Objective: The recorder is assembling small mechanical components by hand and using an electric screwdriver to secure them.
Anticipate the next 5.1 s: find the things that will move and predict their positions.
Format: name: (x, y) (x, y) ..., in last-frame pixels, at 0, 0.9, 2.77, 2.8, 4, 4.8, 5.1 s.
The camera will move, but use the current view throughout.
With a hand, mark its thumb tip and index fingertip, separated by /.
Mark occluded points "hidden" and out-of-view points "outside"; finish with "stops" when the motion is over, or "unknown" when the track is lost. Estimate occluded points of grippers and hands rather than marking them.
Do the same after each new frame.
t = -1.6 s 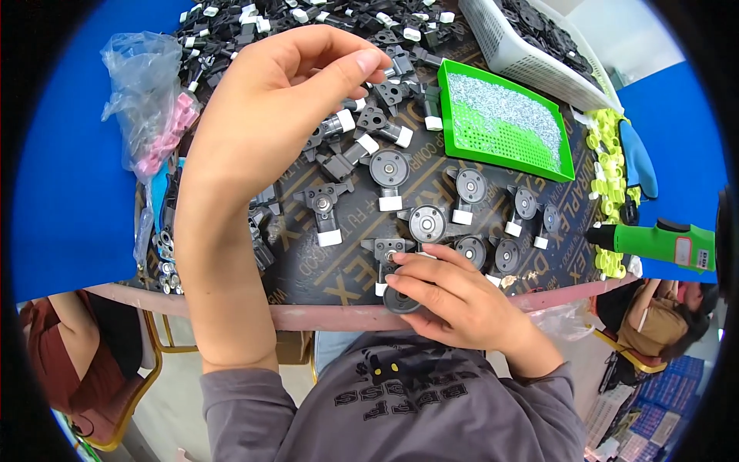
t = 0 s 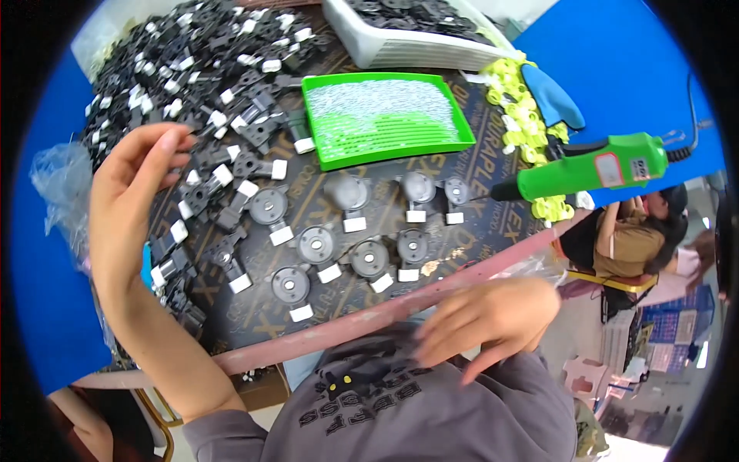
green electric screwdriver: (587, 170) (587, 170) (587, 170) (587, 170) (587, 170) (586, 99) (602, 127)
black round plastic disc: hidden hidden (299, 352) (299, 353) (223, 259) hidden hidden
left hand: (163, 136)/(178, 134) (375, 27)/(359, 25) (285, 344)/(298, 323) (283, 343)/(292, 318) (256, 293)/(175, 254) (323, 144)/(349, 115) (368, 121)/(390, 107)
right hand: (467, 381)/(430, 362) (474, 336)/(430, 338) (317, 388)/(290, 354) (310, 381)/(282, 343) (631, 242)/(646, 226) (569, 81)/(567, 71) (598, 121)/(591, 99)

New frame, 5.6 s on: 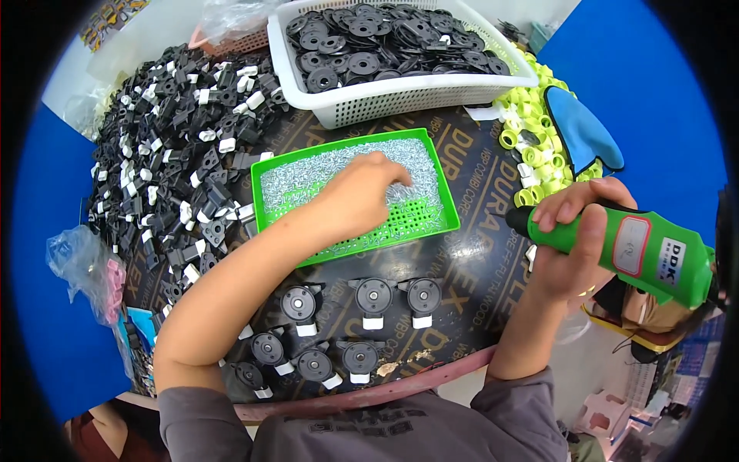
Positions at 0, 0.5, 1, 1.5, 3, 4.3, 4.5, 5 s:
green electric screwdriver: (614, 243) (613, 232) (602, 228) (591, 230) (596, 238) (594, 232) (597, 244) (597, 246)
left hand: (374, 190)/(398, 179) (323, 208)/(328, 197) (430, 173)/(430, 187) (406, 134)/(419, 166) (377, 242)/(398, 202) (358, 232)/(370, 187) (359, 259)/(377, 211) (343, 286)/(360, 228)
right hand: (586, 209)/(600, 173) (581, 193)/(592, 168) (559, 194)/(570, 168) (537, 200)/(554, 172) (539, 201)/(559, 177) (538, 197)/(556, 172) (540, 217)/(557, 168) (563, 214)/(579, 175)

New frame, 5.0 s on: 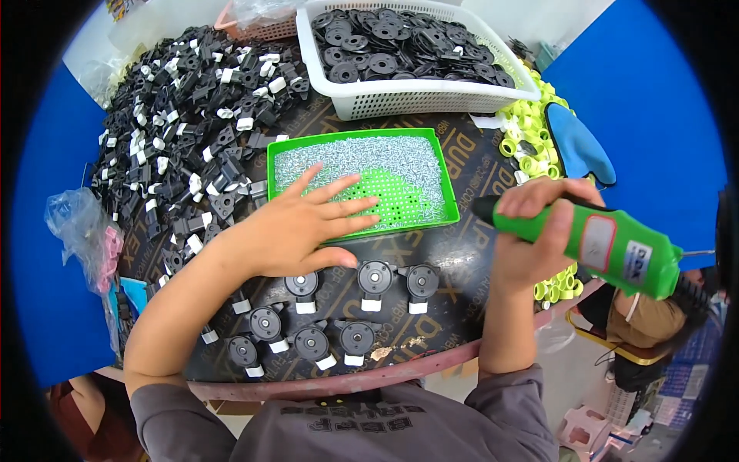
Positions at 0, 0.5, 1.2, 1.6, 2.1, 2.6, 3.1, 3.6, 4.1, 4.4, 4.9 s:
green electric screwdriver: (587, 239) (523, 211) (537, 236) (496, 323) (478, 312) (538, 238) (512, 269) (474, 309) (448, 296) (517, 249) (502, 204)
left hand: (348, 266)/(367, 213) (306, 332)/(302, 263) (369, 311)/(359, 259) (377, 296)/(371, 257) (379, 294)/(370, 258) (385, 298)/(372, 261) (384, 300)/(371, 261) (381, 296)/(370, 261) (382, 295)/(369, 265) (385, 295)/(371, 263) (382, 295)/(366, 255)
right hand: (557, 202)/(571, 173) (465, 188)/(478, 159) (506, 228)/(521, 175) (427, 334)/(465, 277) (400, 305)/(414, 261) (499, 213)/(518, 171) unknown

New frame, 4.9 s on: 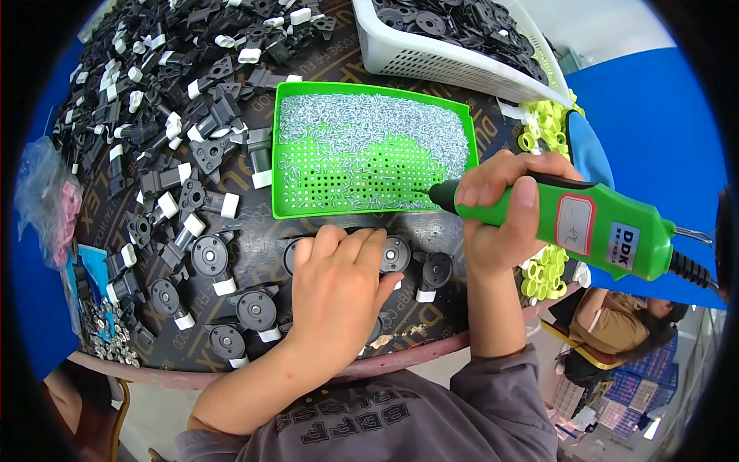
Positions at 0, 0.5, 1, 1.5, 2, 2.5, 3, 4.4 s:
green electric screwdriver: (566, 222) (573, 354) (555, 333) (569, 224) (587, 242) (595, 333) (592, 326) (579, 206)
left hand: (390, 279)/(380, 233) (387, 275)/(383, 228) (387, 273)/(379, 231) (384, 266)/(376, 219) (384, 274)/(386, 229) (429, 289)/(439, 248) (430, 285)/(437, 249) (421, 286)/(422, 246)
right hand: (519, 173)/(534, 151) (508, 356)/(564, 303) (475, 343)/(506, 286) (531, 189)/(546, 157) (557, 204)/(571, 171) (563, 312)/(580, 274) (553, 314)/(568, 271) (528, 170)/(538, 144)

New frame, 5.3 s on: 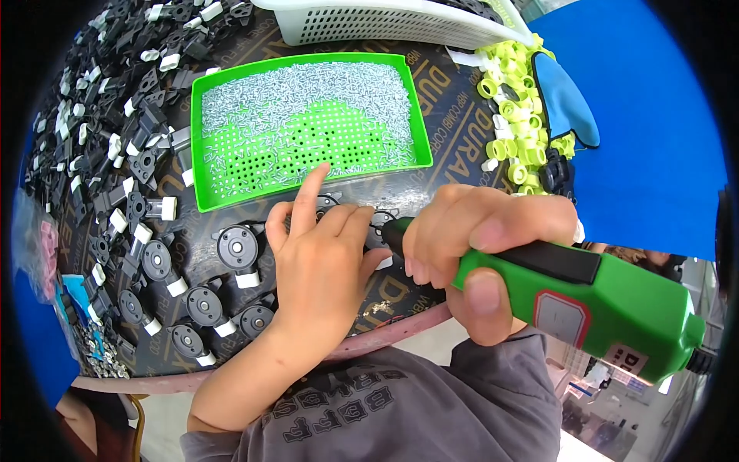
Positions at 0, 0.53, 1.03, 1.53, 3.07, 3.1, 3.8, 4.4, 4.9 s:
green electric screwdriver: (559, 296) (577, 300) (591, 318) (586, 314) (541, 153) (541, 153) (555, 324) (550, 297) (539, 152)
left hand: (369, 253)/(366, 213) (376, 254)/(367, 216) (374, 246)/(376, 240) (382, 253)/(380, 220) (373, 249)/(361, 201) (373, 249)/(361, 201) (369, 250)/(362, 203) (370, 245)/(356, 207) (272, 276)/(247, 224)
right hand: (450, 303)/(477, 229) (536, 340)/(567, 255) (560, 375)/(605, 297) (546, 355)/(581, 275) (465, 120)/(477, 86) (464, 121)/(476, 86) (464, 320)/(515, 261) (470, 305)/(490, 229) (450, 111)/(463, 79)

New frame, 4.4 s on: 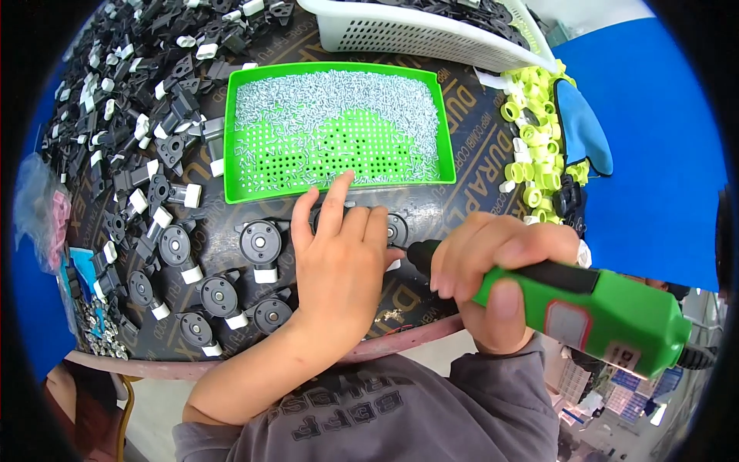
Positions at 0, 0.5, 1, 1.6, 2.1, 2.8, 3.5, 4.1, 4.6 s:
green electric screwdriver: (563, 310) (560, 178) (615, 260) (507, 409) (490, 404) (565, 163) (620, 289) (486, 416) (590, 355)
left hand: (388, 254)/(379, 215) (294, 275)/(275, 220) (318, 332)/(322, 295) (349, 303)/(348, 264) (349, 299)/(353, 260) (361, 307)/(353, 264) (361, 305)/(348, 262) (361, 302)/(351, 261) (367, 302)/(354, 261)
right hand: (494, 313)/(513, 245) (484, 134)/(497, 104) (619, 245)/(619, 168) (422, 388)/(472, 354) (420, 389)/(454, 334) (510, 126)/(519, 98) (617, 288)/(625, 208) (404, 404)/(439, 367) (560, 381)/(583, 289)

